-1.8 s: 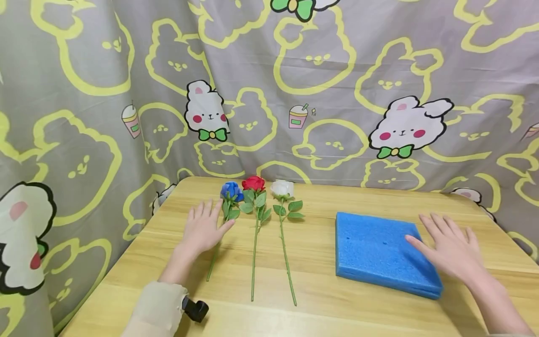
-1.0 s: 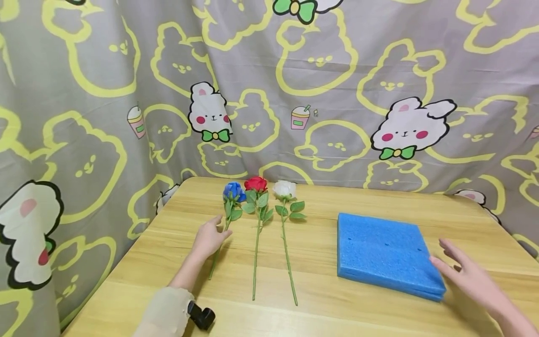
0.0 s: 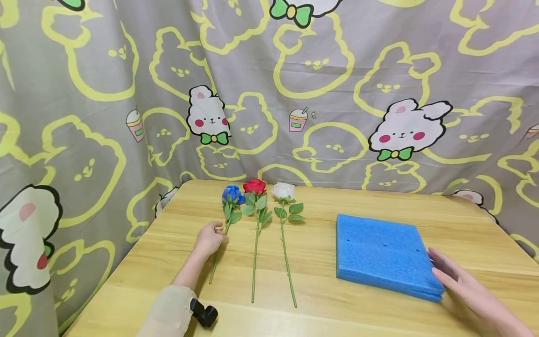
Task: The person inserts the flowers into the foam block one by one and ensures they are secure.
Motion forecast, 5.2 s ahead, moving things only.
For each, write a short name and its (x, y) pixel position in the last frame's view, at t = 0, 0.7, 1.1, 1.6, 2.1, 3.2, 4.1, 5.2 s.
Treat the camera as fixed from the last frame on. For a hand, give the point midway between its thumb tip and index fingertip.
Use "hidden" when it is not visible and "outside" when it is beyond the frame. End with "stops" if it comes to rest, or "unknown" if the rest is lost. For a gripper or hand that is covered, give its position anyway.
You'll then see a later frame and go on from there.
blue artificial rose: (229, 217) (230, 218) (230, 217) (231, 215) (235, 207) (286, 198) (336, 177) (406, 169)
left hand: (223, 232) (225, 238) (225, 238) (227, 238) (233, 227) (282, 223) (331, 210) (399, 204)

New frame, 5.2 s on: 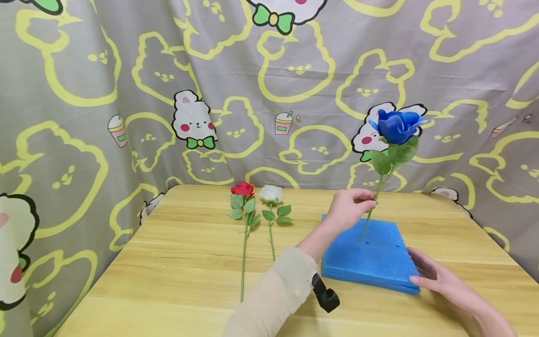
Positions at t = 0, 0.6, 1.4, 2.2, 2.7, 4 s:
blue artificial rose: (385, 168) (410, 175) (415, 185) (423, 186) (418, 192) (416, 196)
left hand: (380, 202) (407, 207) (412, 211) (416, 212) (412, 218) (409, 226)

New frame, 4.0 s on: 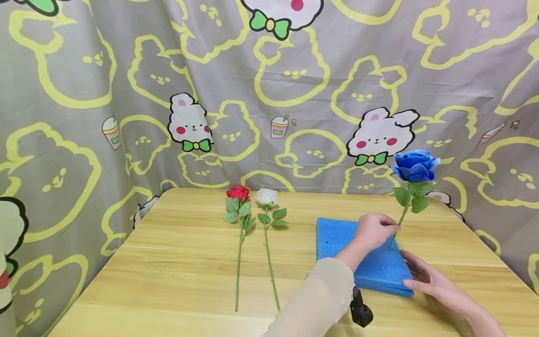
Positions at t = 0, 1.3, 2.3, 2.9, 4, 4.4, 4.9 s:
left hand: (403, 229) (342, 216) (269, 219) (237, 237) (240, 252) stops

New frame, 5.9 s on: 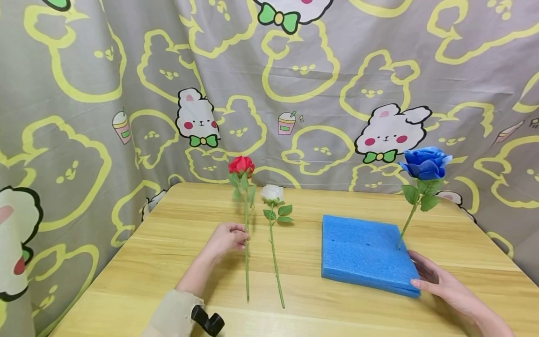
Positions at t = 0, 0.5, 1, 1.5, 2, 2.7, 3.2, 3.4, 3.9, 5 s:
red artificial rose: (246, 205) (249, 200) (258, 192) (279, 179) (302, 167) (345, 156) (370, 155) (375, 156) (380, 158) (392, 164)
left hand: (247, 236) (250, 230) (261, 223) (281, 215) (303, 209) (342, 204) (365, 205) (369, 204) (376, 203) (384, 207)

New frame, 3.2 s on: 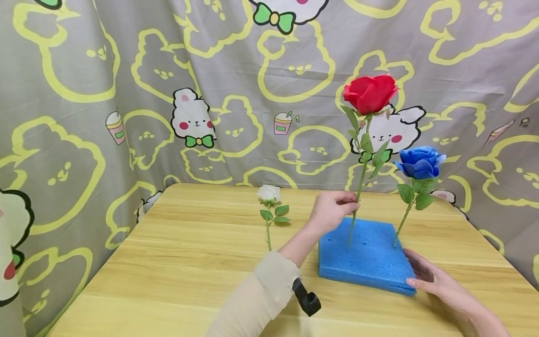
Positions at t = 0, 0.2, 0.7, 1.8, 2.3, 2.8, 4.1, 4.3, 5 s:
red artificial rose: (366, 155) (370, 156) (375, 158) (387, 164) (387, 168) (387, 172) (387, 178) stops
left hand: (361, 204) (365, 203) (372, 203) (380, 206) (379, 210) (378, 213) (377, 220) stops

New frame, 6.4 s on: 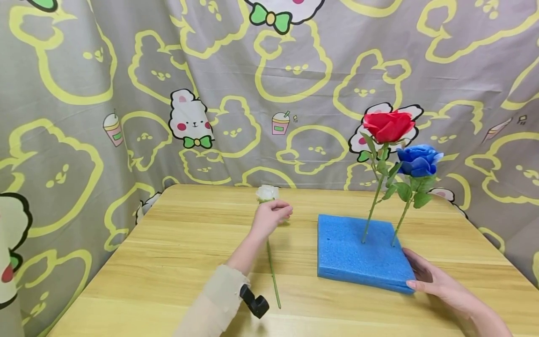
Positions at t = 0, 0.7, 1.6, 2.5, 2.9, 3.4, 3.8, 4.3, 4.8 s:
white artificial rose: (267, 197) (267, 197) (268, 224) (271, 222) (267, 219) (266, 203) (271, 194) (279, 181) (290, 163)
left hand: (292, 208) (265, 230) (272, 242) (267, 240) (267, 239) (269, 226) (276, 218) (284, 210) (297, 194)

